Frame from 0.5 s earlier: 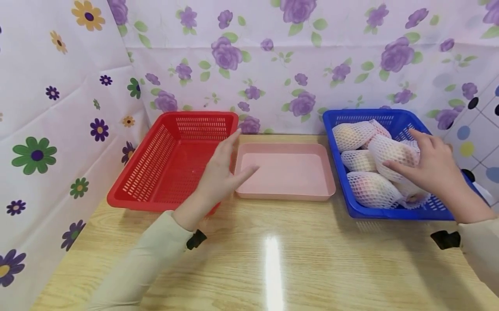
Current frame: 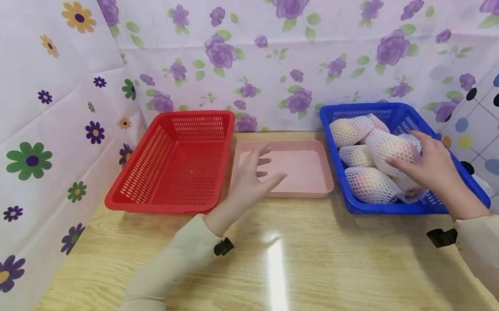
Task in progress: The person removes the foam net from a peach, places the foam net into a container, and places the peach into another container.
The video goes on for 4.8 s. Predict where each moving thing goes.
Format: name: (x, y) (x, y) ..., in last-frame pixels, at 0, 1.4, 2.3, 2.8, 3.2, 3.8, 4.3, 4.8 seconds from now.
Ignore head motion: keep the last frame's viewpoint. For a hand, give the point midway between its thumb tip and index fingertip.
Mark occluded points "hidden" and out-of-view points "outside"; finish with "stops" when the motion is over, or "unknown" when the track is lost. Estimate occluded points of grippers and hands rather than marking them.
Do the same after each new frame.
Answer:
yellow-pink peach: (394, 152) (395, 153) (391, 154) (391, 155) (391, 152) (375, 152) (359, 164) (336, 182)
white foam net: (392, 152) (392, 153) (388, 154) (388, 155) (389, 151) (375, 152) (358, 163) (335, 181)
left hand: (275, 158) (336, 180) (340, 182) (340, 182) (339, 182) (329, 176) (320, 167) (315, 182)
right hand: (394, 144) (392, 149) (387, 148) (385, 147) (387, 144) (374, 147) (359, 159) (332, 171)

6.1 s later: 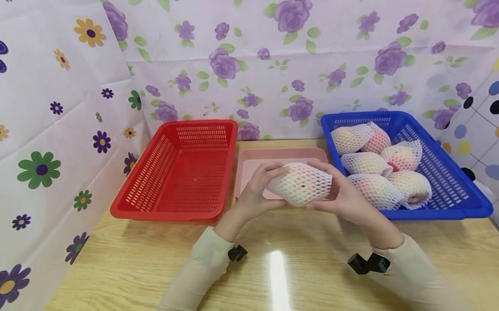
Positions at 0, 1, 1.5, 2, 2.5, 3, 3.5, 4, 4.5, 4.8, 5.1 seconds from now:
yellow-pink peach: (299, 184) (299, 179) (300, 178) (297, 179) (291, 180) (287, 180) (286, 180) (275, 183) (281, 193) (276, 188) (278, 185)
white foam net: (300, 184) (300, 179) (302, 178) (300, 179) (296, 180) (295, 179) (298, 180) (292, 182) (291, 190) (287, 185) (290, 182)
left hand: (285, 186) (279, 182) (265, 175) (272, 179) (273, 181) (272, 181) (274, 181) (266, 184) (263, 184) (257, 182) (264, 185)
right hand: (303, 182) (301, 177) (305, 175) (305, 176) (303, 178) (303, 179) (306, 175) (304, 179) (298, 180) (297, 173) (299, 170)

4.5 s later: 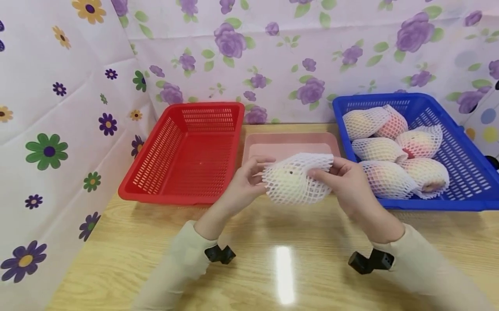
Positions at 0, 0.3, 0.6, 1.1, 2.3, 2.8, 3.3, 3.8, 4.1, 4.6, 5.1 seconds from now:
yellow-pink peach: (288, 181) (282, 176) (284, 172) (277, 169) (190, 87) (187, 114) (192, 129) (188, 136) (190, 141) (187, 137) (185, 139)
white foam net: (298, 179) (294, 173) (296, 169) (293, 165) (277, 131) (270, 155) (271, 167) (265, 172) (264, 173) (270, 173) (270, 173)
left hand: (269, 171) (263, 169) (270, 173) (263, 168) (183, 84) (178, 110) (188, 126) (186, 133) (187, 137) (188, 130) unknown
right hand: (306, 168) (305, 161) (307, 158) (307, 153) (291, 129) (285, 150) (285, 162) (278, 170) (276, 170) (275, 162) (287, 157)

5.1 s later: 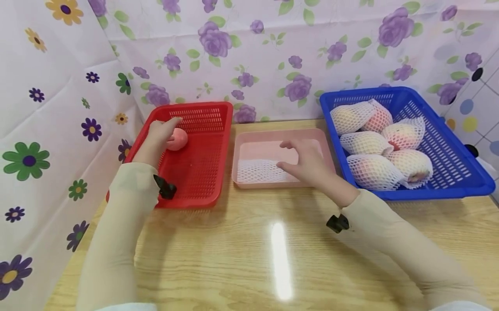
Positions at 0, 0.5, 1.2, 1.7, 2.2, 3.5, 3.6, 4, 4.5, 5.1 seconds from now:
yellow-pink peach: (373, 172) (373, 172) (373, 172) (373, 172) (373, 172) (366, 168) (367, 168) (369, 168) (373, 165) (374, 154)
white foam net: (375, 172) (375, 172) (375, 172) (375, 172) (375, 172) (365, 168) (365, 168) (367, 168) (373, 166) (374, 154)
right hand: (277, 155) (314, 143) (351, 145) (363, 154) (369, 160) (357, 166) (357, 166) (358, 164) (367, 159) (369, 148)

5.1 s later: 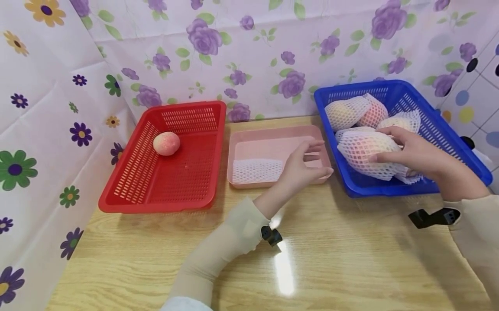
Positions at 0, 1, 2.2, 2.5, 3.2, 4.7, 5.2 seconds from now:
yellow-pink peach: (369, 152) (322, 163) (288, 166) (288, 166) (291, 165) (279, 167) (275, 168)
white foam net: (369, 153) (323, 163) (288, 166) (290, 166) (294, 165) (286, 167) (285, 168)
left hand: (324, 157) (306, 165) (275, 168) (275, 167) (259, 164) stops
right hand: (365, 145) (324, 152) (290, 164) (293, 165) (298, 162) (294, 166) (294, 167)

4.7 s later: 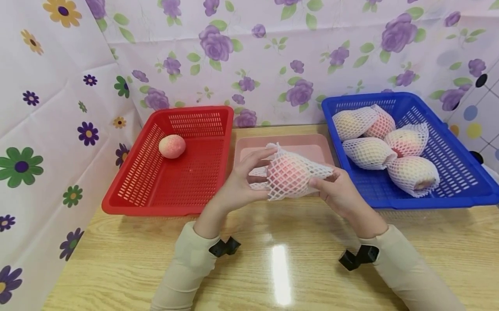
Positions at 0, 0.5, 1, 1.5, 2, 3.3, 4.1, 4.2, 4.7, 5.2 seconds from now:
yellow-pink peach: (288, 174) (283, 174) (283, 172) (279, 172) (267, 181) (191, 101) (195, 120) (198, 126) (201, 133) (199, 137)
white foam net: (296, 174) (294, 174) (297, 174) (294, 174) (289, 183) (263, 134) (264, 147) (263, 149) (263, 153) (257, 156)
left hand: (272, 171) (271, 170) (271, 172) (271, 172) (261, 180) (188, 100) (196, 117) (199, 123) (203, 130) (200, 133)
right hand: (302, 173) (302, 174) (304, 173) (303, 174) (297, 177) (275, 128) (272, 141) (272, 143) (272, 148) (268, 146)

